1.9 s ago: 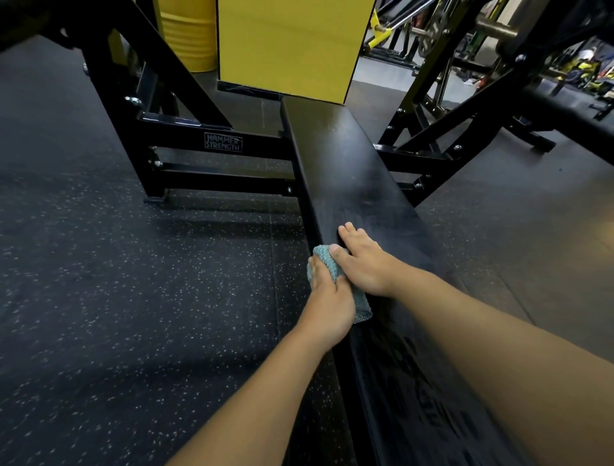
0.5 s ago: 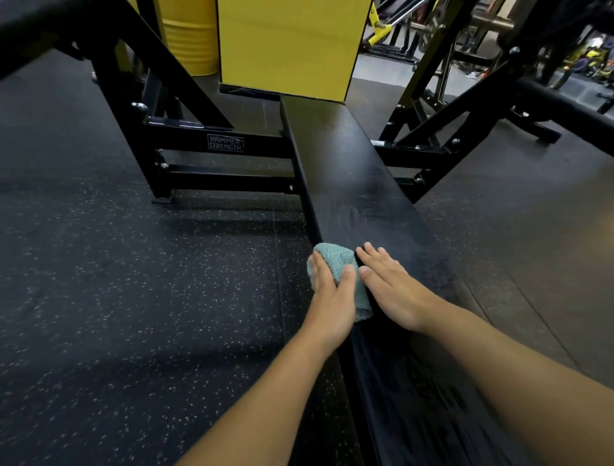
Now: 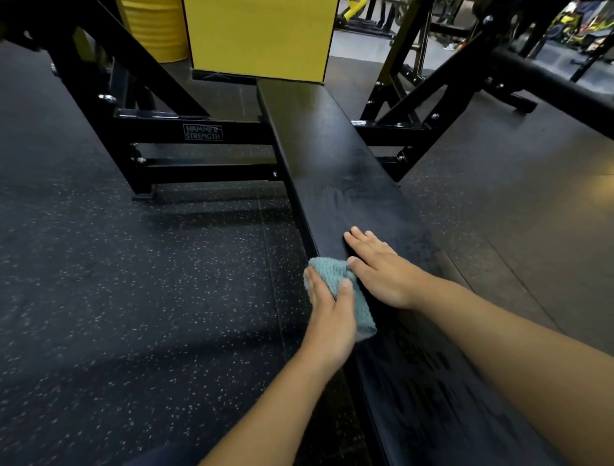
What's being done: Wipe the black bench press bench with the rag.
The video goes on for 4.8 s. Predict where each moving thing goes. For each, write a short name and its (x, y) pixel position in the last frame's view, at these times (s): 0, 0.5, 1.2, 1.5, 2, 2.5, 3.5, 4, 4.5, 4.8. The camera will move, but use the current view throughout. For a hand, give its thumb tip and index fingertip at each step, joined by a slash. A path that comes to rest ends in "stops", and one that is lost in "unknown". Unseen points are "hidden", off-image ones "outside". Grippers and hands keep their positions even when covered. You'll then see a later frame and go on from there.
teal cleaning rag: (342, 288) (346, 297) (354, 318) (350, 310) (356, 321) (357, 321) (363, 339) (362, 347) (359, 342) (382, 396)
left hand: (345, 275)/(310, 260) (347, 294)/(313, 272) (357, 320)/(323, 290) (354, 306)/(316, 281) (362, 325)/(323, 294) (362, 323)/(333, 289) (370, 339)/(342, 305) (367, 348)/(340, 316) (371, 346)/(351, 315) (394, 400)/(367, 362)
right hand: (352, 257)/(347, 231) (361, 274)/(358, 244) (366, 290)/(362, 256) (366, 293)/(361, 259) (369, 295)/(362, 261) (374, 313)/(366, 276) (383, 328)/(369, 288) (380, 329)/(365, 289) stops

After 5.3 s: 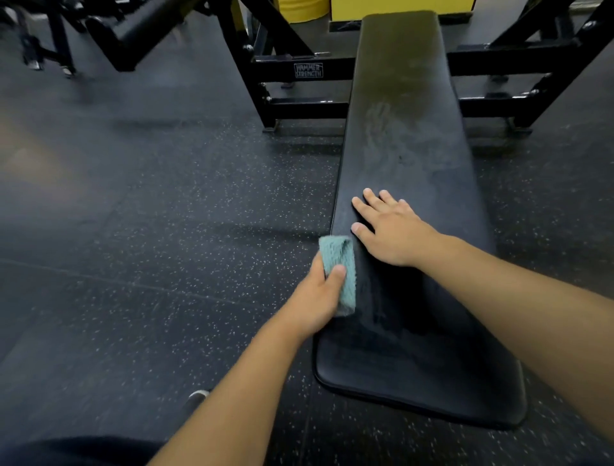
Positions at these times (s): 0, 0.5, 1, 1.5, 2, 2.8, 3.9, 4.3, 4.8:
teal cleaning rag: (340, 265) (337, 288) (338, 281) (335, 316) (336, 310) (333, 308) (430, 397) (366, 382) (408, 380)
left hand: (341, 263)/(338, 244) (339, 286)/(333, 264) (341, 279)/(330, 265) (336, 320)/(332, 292) (334, 313)/(329, 283) (332, 309)/(324, 289) (446, 395)/(392, 410) (379, 385)/(336, 390) (416, 385)/(381, 390)
right hand: (355, 222)/(356, 195) (355, 240)/(354, 209) (357, 270)/(353, 235) (361, 301)/(357, 261) (361, 303)/(358, 264) (350, 298)/(333, 261) (354, 333)/(329, 296) (376, 348)/(344, 312) (397, 353)/(360, 318)

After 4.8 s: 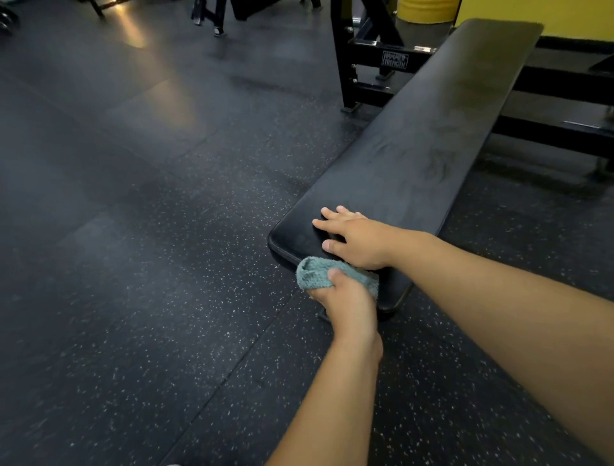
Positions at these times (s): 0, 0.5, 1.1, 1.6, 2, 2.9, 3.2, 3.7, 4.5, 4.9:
teal cleaning rag: (331, 274) (345, 284) (334, 243) (379, 223) (389, 222) (418, 230) (423, 228) (431, 207) (440, 195) (444, 187)
left hand: (332, 272)/(312, 277) (348, 282)/(337, 292) (367, 256)/(329, 233) (432, 271)/(430, 223) (358, 209)/(373, 190) (383, 223)/(386, 205) (387, 222)/(389, 200) (386, 220)/(388, 200) (385, 221)/(388, 203) (401, 193)/(409, 175)
right hand: (325, 241)/(314, 216) (336, 248)/(323, 224) (371, 236)/(349, 212) (421, 230)/(405, 214) (391, 225)/(413, 203) (417, 235)/(453, 225) (421, 233)/(456, 222) (433, 210)/(464, 203) (440, 195)/(471, 193) (444, 188)/(472, 188)

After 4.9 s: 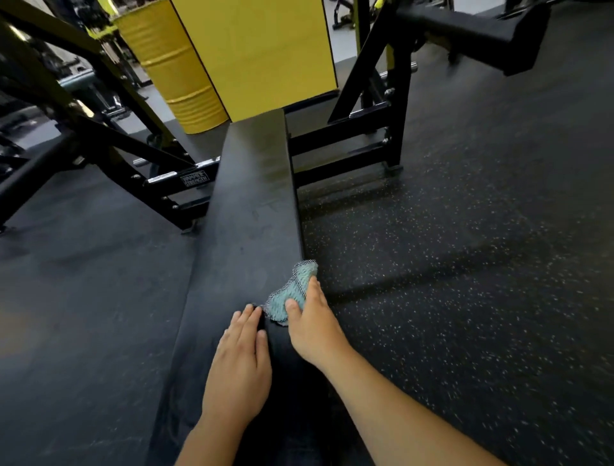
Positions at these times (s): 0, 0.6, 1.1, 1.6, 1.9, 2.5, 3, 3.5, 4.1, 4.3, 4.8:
teal cleaning rag: (293, 292) (291, 292) (285, 251) (284, 229) (285, 219) (290, 233) (285, 209) (289, 205) (279, 187) (281, 188) (284, 194)
left hand: (259, 331)/(256, 304) (260, 308)/(258, 283) (272, 313)/(264, 295) (279, 272)/(266, 261) (276, 248)/(267, 232) (267, 248)/(267, 235) (269, 230)/(267, 218) (272, 213)/(270, 207) (270, 207)/(267, 198) (270, 205)/(266, 197) (274, 209)/(270, 201)
right hand: (291, 297)/(314, 274) (289, 293)/(313, 270) (283, 250)/(305, 231) (281, 229)/(302, 210) (282, 222)/(302, 204) (285, 237)/(305, 221) (283, 212)/(302, 199) (282, 211)/(300, 198) (280, 185)/(297, 176) (279, 188)/(296, 177) (282, 193)/(298, 182)

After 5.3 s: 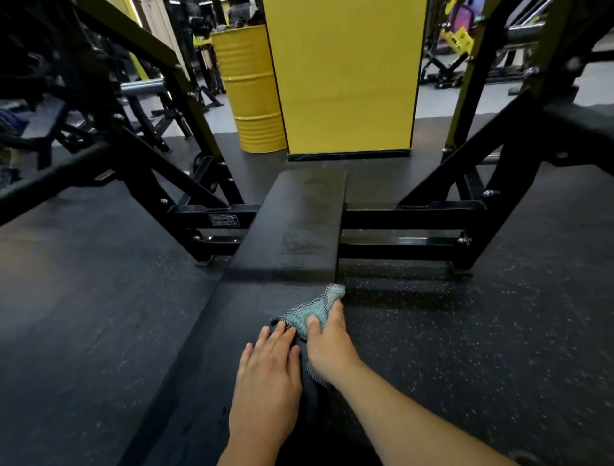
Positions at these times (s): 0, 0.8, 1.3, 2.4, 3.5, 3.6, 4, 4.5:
teal cleaning rag: (313, 311) (313, 296) (321, 261) (328, 255) (332, 245) (333, 243) (330, 224) (333, 208)
left hand: (293, 343)/(292, 317) (292, 328)/(286, 299) (304, 287)/(306, 269) (309, 263)/(310, 247) (314, 240)/(317, 227) (315, 238)/(318, 226) (316, 237)/(318, 224) (322, 224)/(323, 214)
right hand: (312, 314)/(339, 296) (315, 293)/(343, 279) (322, 258)/(345, 248) (326, 254)/(343, 245) (329, 243)/(339, 235) (329, 240)/(337, 233) (332, 219)/(339, 220) (335, 205)/(341, 210)

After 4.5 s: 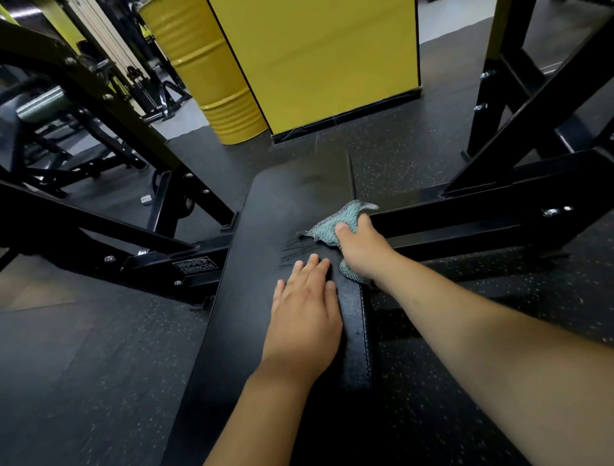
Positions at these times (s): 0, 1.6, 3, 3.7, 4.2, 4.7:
teal cleaning rag: (341, 225) (335, 190) (340, 211) (350, 300) (336, 368) hidden
left hand: (327, 277)/(326, 251) (332, 229)/(330, 206) (328, 241)/(321, 221) (325, 362)/(316, 318) (335, 430)/(329, 366) unknown
right hand: (342, 222)/(353, 222) (343, 189)/(353, 183) (341, 215)/(352, 206) (342, 319)/(353, 285) (357, 407)/(324, 332) unknown

